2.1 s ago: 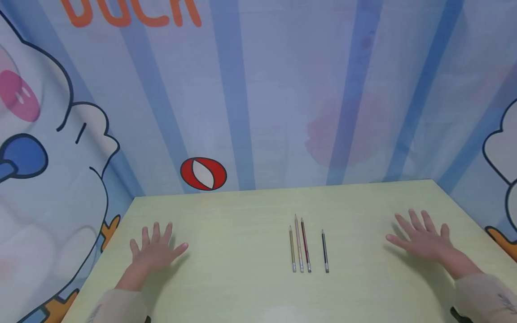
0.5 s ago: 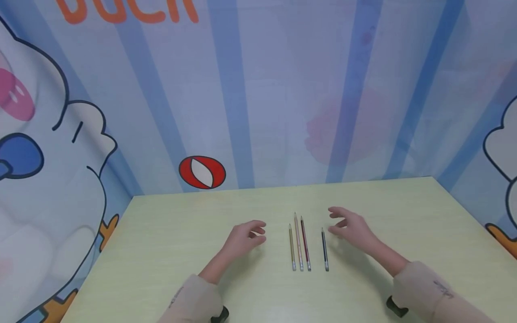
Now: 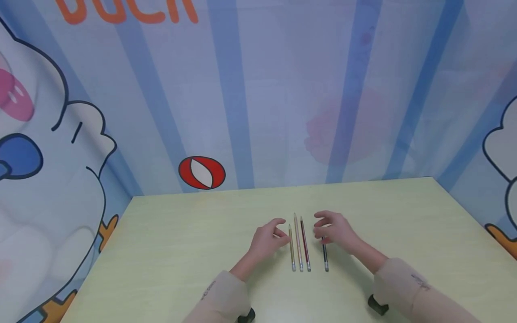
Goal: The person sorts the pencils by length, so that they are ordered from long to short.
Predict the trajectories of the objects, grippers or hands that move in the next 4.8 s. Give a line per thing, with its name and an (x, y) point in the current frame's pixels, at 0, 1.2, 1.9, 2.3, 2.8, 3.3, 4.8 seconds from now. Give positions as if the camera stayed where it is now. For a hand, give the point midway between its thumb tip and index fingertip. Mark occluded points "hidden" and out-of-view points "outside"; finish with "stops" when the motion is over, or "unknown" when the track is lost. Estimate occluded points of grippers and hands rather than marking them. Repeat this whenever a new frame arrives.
light wooden pencil: (298, 242) (299, 242) (300, 242) (300, 241) (285, 236) (265, 242) (201, 270)
red striped pencil: (305, 243) (306, 244) (310, 245) (310, 245) (308, 239) (302, 240) (290, 252)
left hand: (285, 224) (297, 233) (297, 235) (297, 236) (283, 228) (264, 235) (207, 262)
right hand: (309, 217) (299, 225) (302, 230) (302, 228) (301, 221) (295, 224) (284, 234)

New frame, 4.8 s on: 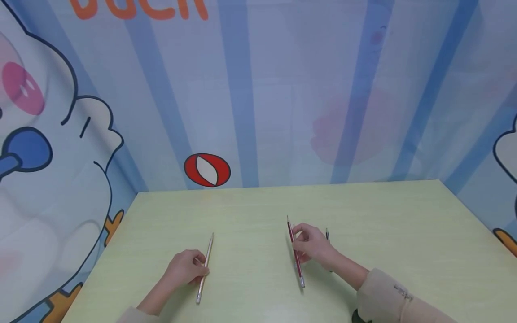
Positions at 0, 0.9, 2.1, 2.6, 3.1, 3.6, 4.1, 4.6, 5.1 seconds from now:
red striped pencil: (295, 251) (281, 260) (237, 261) (232, 262) (229, 265) (219, 269) (214, 272) stops
right hand: (289, 234) (275, 241) (235, 241) (230, 244) (227, 246) (221, 247) stops

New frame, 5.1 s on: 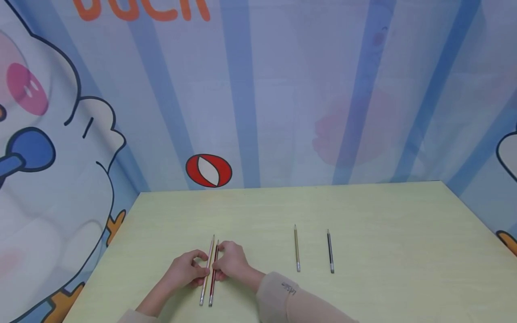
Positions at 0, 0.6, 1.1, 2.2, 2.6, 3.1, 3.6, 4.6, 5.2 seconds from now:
left hand: (213, 257) (213, 258) (212, 251) (269, 229) (280, 231) (291, 232) (297, 235) (298, 241) (296, 243)
right hand: (219, 249) (224, 252) (234, 257) (290, 233) (303, 229) (318, 226) (321, 227) (321, 233) (322, 233)

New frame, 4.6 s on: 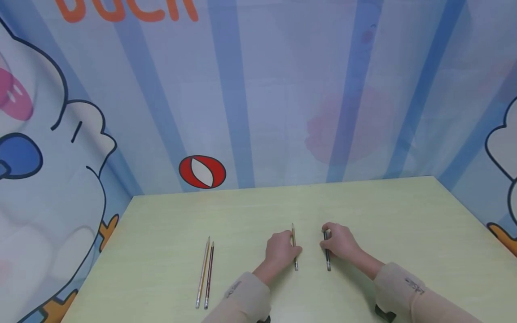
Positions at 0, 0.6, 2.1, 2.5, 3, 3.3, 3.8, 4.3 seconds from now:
yellow pencil: (294, 247) (295, 247) (304, 237) (305, 240) (303, 241) (301, 243) (282, 246) (257, 246)
dark blue pencil: (326, 249) (327, 250) (316, 236) (314, 244) (311, 247) (310, 247) stops
left hand: (294, 240) (291, 242) (301, 228) (302, 230) (301, 232) (299, 233) (281, 235) (257, 236)
right hand: (316, 231) (317, 231) (311, 217) (308, 224) (306, 226) (305, 227) stops

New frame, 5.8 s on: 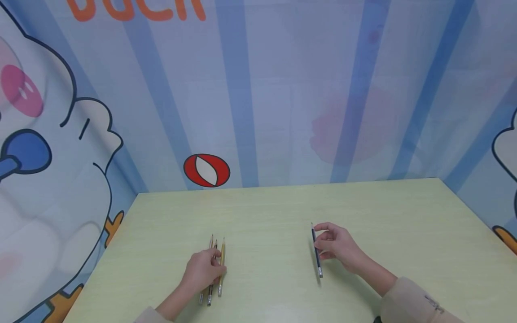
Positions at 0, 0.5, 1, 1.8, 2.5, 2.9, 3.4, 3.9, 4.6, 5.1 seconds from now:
yellow pencil: (222, 266) (223, 267) (224, 269) (220, 274) stops
dark blue pencil: (316, 249) (317, 250) (317, 250) (315, 251) (309, 253) (289, 255) (261, 270) (249, 274) (241, 277) (234, 280)
right hand: (309, 231) (309, 231) (309, 231) (307, 232) (302, 235) (283, 236) (255, 249) (243, 254) (234, 261) (231, 261)

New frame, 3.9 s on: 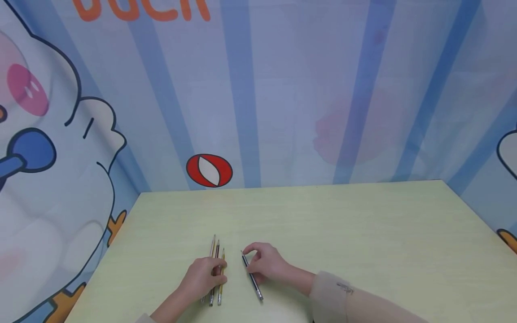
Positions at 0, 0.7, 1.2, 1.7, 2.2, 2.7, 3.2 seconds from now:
dark blue pencil: (251, 275) (243, 278) (236, 280) (231, 280) stops
right hand: (245, 254) (236, 261) (233, 262) (232, 259) (232, 257) (233, 257) (253, 262)

